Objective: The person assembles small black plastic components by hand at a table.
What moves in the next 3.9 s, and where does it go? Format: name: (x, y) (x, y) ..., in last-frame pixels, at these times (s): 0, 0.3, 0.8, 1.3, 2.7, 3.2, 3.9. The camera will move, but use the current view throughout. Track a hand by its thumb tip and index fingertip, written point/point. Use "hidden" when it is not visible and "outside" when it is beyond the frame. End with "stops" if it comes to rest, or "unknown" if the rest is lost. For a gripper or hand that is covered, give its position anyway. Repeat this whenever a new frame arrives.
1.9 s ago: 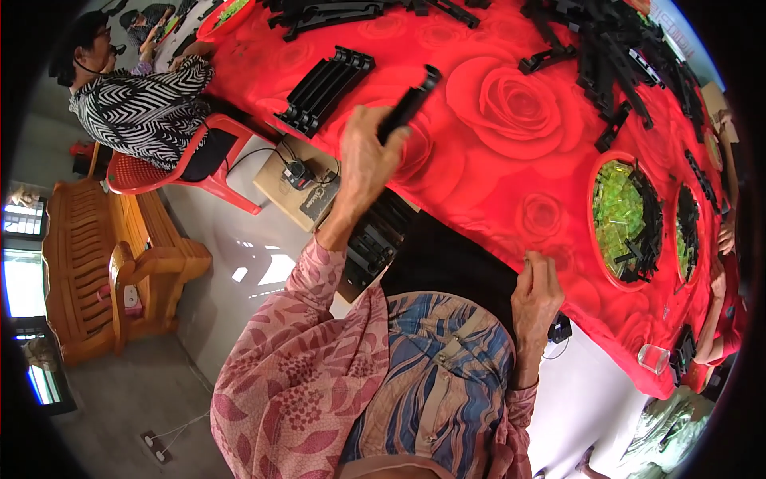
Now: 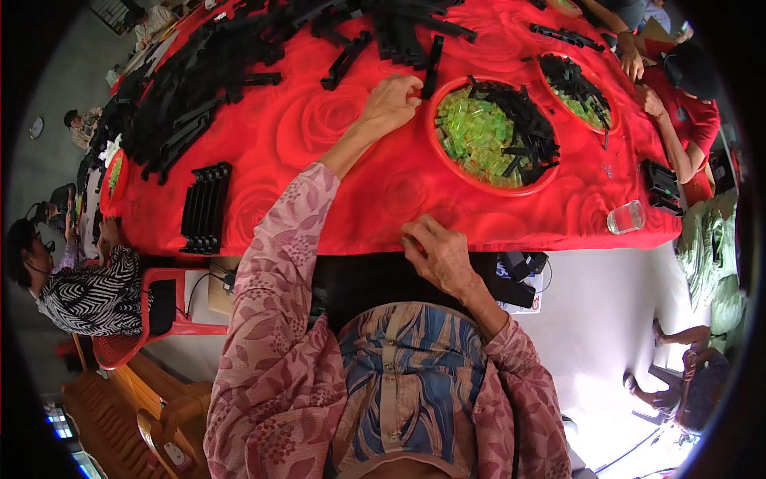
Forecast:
long black plastic bar: (432, 67) (434, 67) (356, 174) (365, 198) (378, 200) (375, 218) (389, 247)
left hand: (417, 101)/(416, 89) (419, 99)/(419, 89) (372, 224)/(368, 214) (393, 259)/(393, 247) (338, 198)/(365, 189) (320, 206)/(382, 213) (374, 261)/(398, 247)
right hand: (408, 241)/(407, 230) (407, 242)/(407, 234) (409, 239)/(408, 231) (418, 236)/(419, 223) (401, 264)/(409, 247) (441, 254)/(440, 233) (465, 166)/(458, 147)

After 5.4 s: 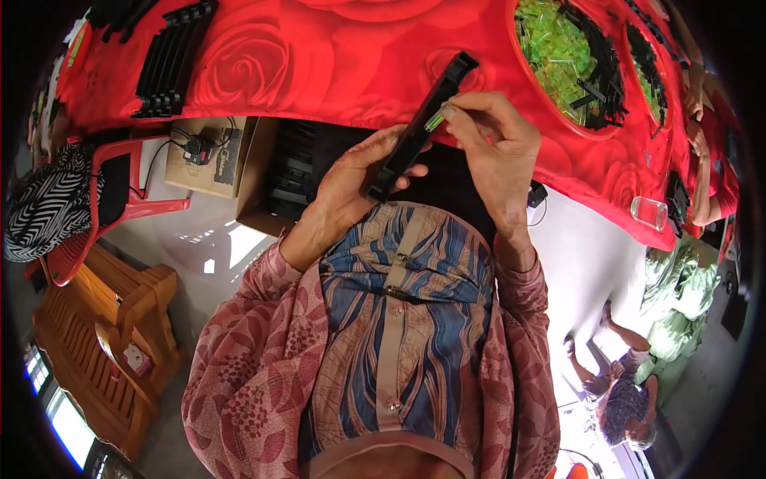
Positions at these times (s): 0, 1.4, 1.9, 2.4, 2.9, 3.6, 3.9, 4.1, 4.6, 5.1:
long black plastic bar: (421, 127) (420, 128) (422, 127) (423, 126) (417, 110) (415, 122) (394, 144) stops
small green translucent vial: (434, 121) (418, 129) hidden hidden hidden (420, 146) (400, 159) (395, 162) (397, 162) (407, 165)
left hand: (387, 134)/(412, 128) (392, 132)/(411, 129) (391, 130)/(410, 127) (394, 133)/(410, 128) (385, 123)/(415, 125) (389, 130)/(393, 90) (364, 122)/(384, 79) (360, 133)/(380, 91) (361, 128)/(386, 93) (346, 120)/(376, 102)
right hand: (449, 112)/(453, 106) (428, 120)/(433, 119) (432, 126)/(433, 121) (422, 140)/(430, 118) (450, 140)/(469, 112) (428, 155)/(429, 125) (409, 172)/(402, 152) (404, 173)/(402, 156) (398, 167)/(405, 156) (393, 195)/(408, 140)

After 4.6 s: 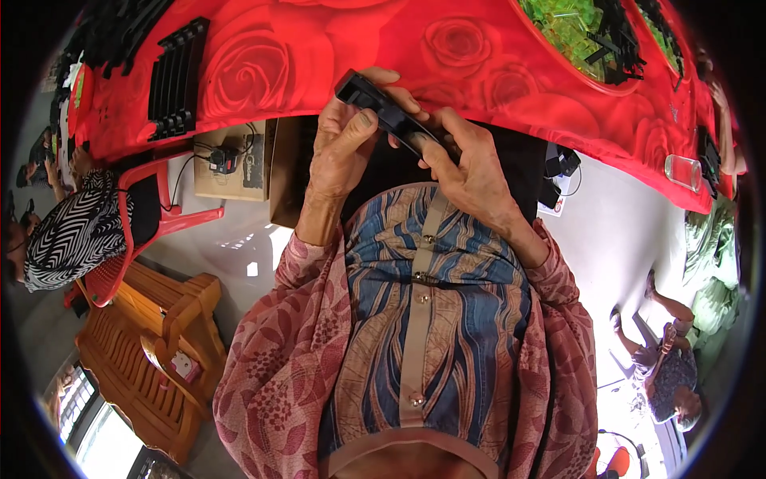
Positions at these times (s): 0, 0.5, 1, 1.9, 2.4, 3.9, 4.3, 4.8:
left hand: (367, 113)/(389, 74) (353, 107)/(381, 85) (344, 90)/(376, 76) (354, 88)/(381, 76) (353, 86)/(382, 76) (335, 89)/(363, 78) (340, 88)/(369, 77) (336, 91)/(362, 78)
right hand: (417, 148)/(422, 135) (414, 177)/(419, 118) (432, 170)/(415, 134) (436, 165)/(432, 142) (432, 167)/(420, 140) (436, 169)/(419, 140) (433, 168)/(409, 134) (440, 163)/(420, 123)

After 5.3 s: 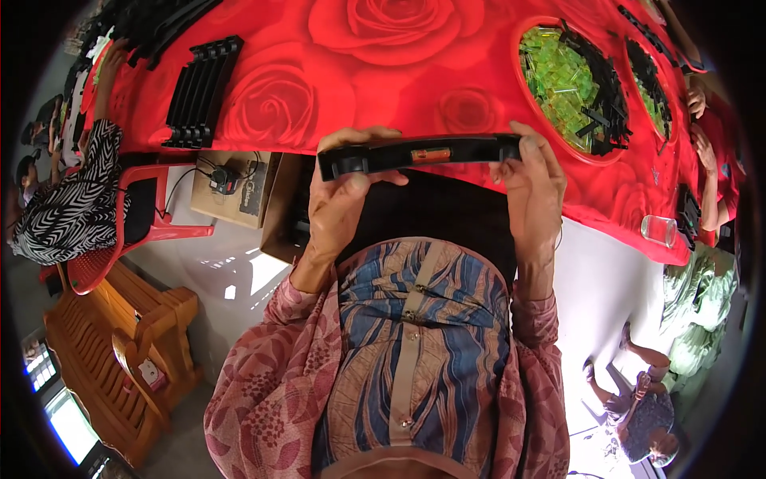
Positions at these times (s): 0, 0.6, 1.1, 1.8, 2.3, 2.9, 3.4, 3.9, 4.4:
long black plastic bar: (425, 153) (448, 183) (413, 143) (426, 158) (434, 147) (436, 172) (439, 177) stops
small green translucent vial: (430, 154) (446, 185) (415, 144) (429, 158) (435, 148) hidden hidden hidden hidden
small black plastic strip: hidden hidden hidden hidden (587, 126) (453, 172) (436, 184) stops
left hand: (348, 167)/(362, 128) (421, 173)/(446, 180) (385, 136)/(414, 136) (403, 151)/(423, 155) (408, 143)/(427, 147) (416, 163)/(439, 169) (418, 170)/(436, 179) stops
right hand: (530, 139)/(513, 124) (504, 120)/(498, 106) (513, 168)/(517, 162) (589, 117)/(596, 124) (606, 127)/(605, 121) (472, 167)/(473, 162) (455, 173)/(457, 172) (456, 168)/(462, 167) (452, 171)/(457, 172)

